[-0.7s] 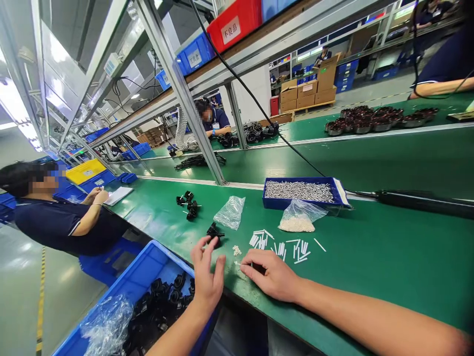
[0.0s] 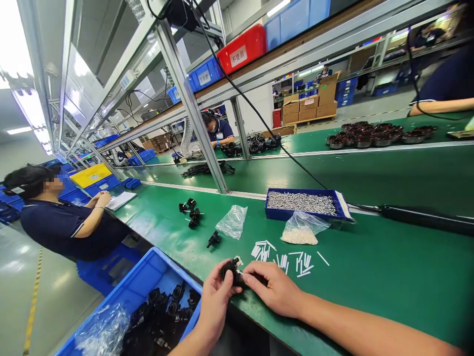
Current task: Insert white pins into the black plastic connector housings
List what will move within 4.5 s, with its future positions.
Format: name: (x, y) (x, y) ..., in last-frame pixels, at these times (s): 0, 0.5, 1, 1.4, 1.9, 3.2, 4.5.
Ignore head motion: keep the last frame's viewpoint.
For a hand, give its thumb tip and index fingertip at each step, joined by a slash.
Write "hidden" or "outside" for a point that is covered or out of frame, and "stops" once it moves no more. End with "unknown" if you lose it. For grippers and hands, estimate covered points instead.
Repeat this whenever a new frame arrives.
black plastic connector housing: (231, 273) (235, 265) (237, 266) (239, 267) (233, 263) hidden hidden
left hand: (231, 269)/(230, 260) (232, 272)/(233, 256) (236, 277)/(233, 258) (242, 283)/(237, 264) (230, 270)/(226, 257) (234, 273)/(240, 268) (241, 274)/(242, 273)
right hand: (245, 276)/(246, 285) (246, 270)/(247, 278) (246, 276)/(248, 283) (248, 277)/(250, 286) (243, 278)/(241, 278) (258, 281)/(256, 282) (246, 265)/(243, 266)

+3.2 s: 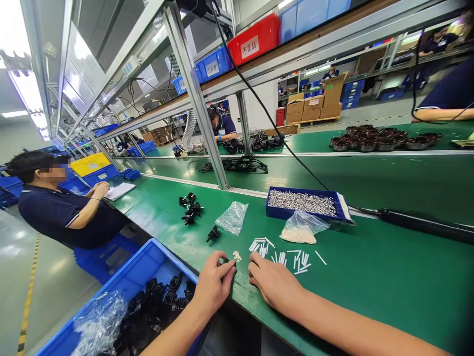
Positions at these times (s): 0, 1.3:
right hand: (256, 276)/(254, 277) (245, 260)/(242, 262)

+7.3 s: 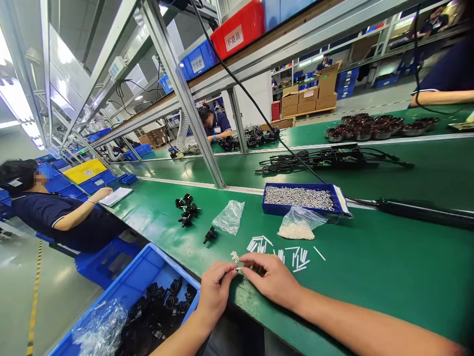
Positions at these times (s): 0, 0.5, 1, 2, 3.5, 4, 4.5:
white pin: (238, 269) (241, 261) (240, 263) (238, 268) (204, 231) hidden hidden
black plastic connector housing: (210, 235) (209, 236) (213, 246) (230, 270) (200, 239) hidden hidden
left hand: (235, 271)/(240, 270) (213, 238)/(214, 228) (217, 252)/(214, 239) (222, 266)/(228, 251) (205, 237)/(199, 229) (194, 207)/(178, 201) (188, 220)/(181, 218)
right hand: (244, 269)/(238, 263) (243, 263)/(240, 265) (242, 267)/(239, 268) (242, 271)/(240, 278) (237, 280)/(232, 271) unknown

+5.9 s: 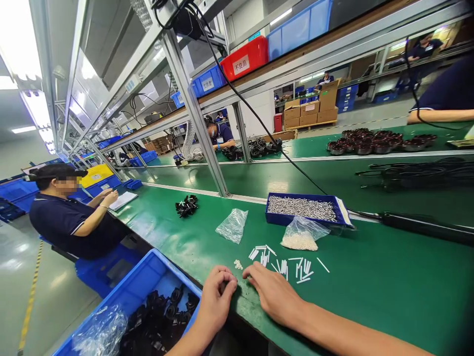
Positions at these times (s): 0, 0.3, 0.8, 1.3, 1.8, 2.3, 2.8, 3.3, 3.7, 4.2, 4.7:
white pin: hidden (242, 270) (241, 271) (240, 277) (241, 283) (241, 285) (240, 285) (241, 285) (241, 282) (240, 286) (239, 293)
left hand: (236, 279)/(237, 288) (237, 276)/(238, 282) (238, 279)/(238, 275) (238, 282)/(241, 279) (237, 285)/(243, 286) (236, 285)/(242, 289) (235, 286)/(242, 289) (240, 292)/(245, 284) (169, 288)/(171, 278) outside/(163, 300) outside/(166, 322)
right hand: (255, 282)/(244, 278) (245, 268)/(241, 268) (245, 265)/(242, 268) (244, 273)/(240, 275) (249, 285)/(241, 285) (249, 287)/(243, 288) (248, 289)/(244, 291) (246, 286)/(244, 291) (245, 286)/(244, 286) (245, 293)/(243, 290) (245, 298)/(242, 297)

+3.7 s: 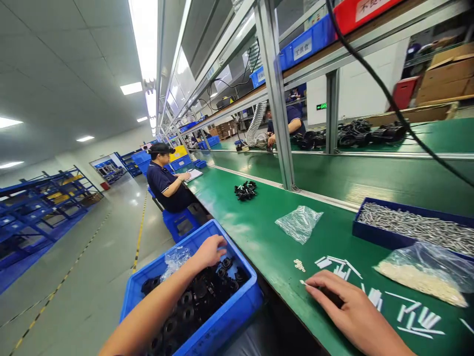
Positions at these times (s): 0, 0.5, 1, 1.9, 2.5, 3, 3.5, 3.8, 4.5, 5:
white pin: (304, 283) (301, 287) (299, 292) (302, 291) (304, 285) (305, 280) (303, 282) (303, 285) (304, 292) hidden
black plastic connector housing: hidden hidden hidden (261, 240) (249, 222) (294, 276) (296, 278) (295, 281) (297, 290) (250, 205)
black plastic connector housing: hidden hidden hidden (268, 246) (286, 257) stops
black plastic connector housing: hidden hidden hidden (267, 240) (290, 236) stops
black plastic connector housing: hidden hidden hidden (256, 237) (253, 224) (261, 222) stops
left hand: (226, 254)/(228, 247) (215, 302)/(217, 261) (212, 300)/(218, 278) (265, 250)/(266, 235) (252, 222)/(255, 217) (297, 287)/(292, 259) (304, 294)/(298, 268) (299, 297)/(299, 271) (297, 304)/(305, 279) (251, 204)/(241, 198)
right hand: (310, 290)/(307, 289) (308, 296)/(304, 293) (307, 301)/(301, 298) (311, 295)/(307, 301) (310, 289)/(310, 295) (309, 288)/(308, 292) (310, 288)/(305, 293) (310, 289)/(307, 298) (310, 297)/(307, 305) (321, 288)/(316, 267)

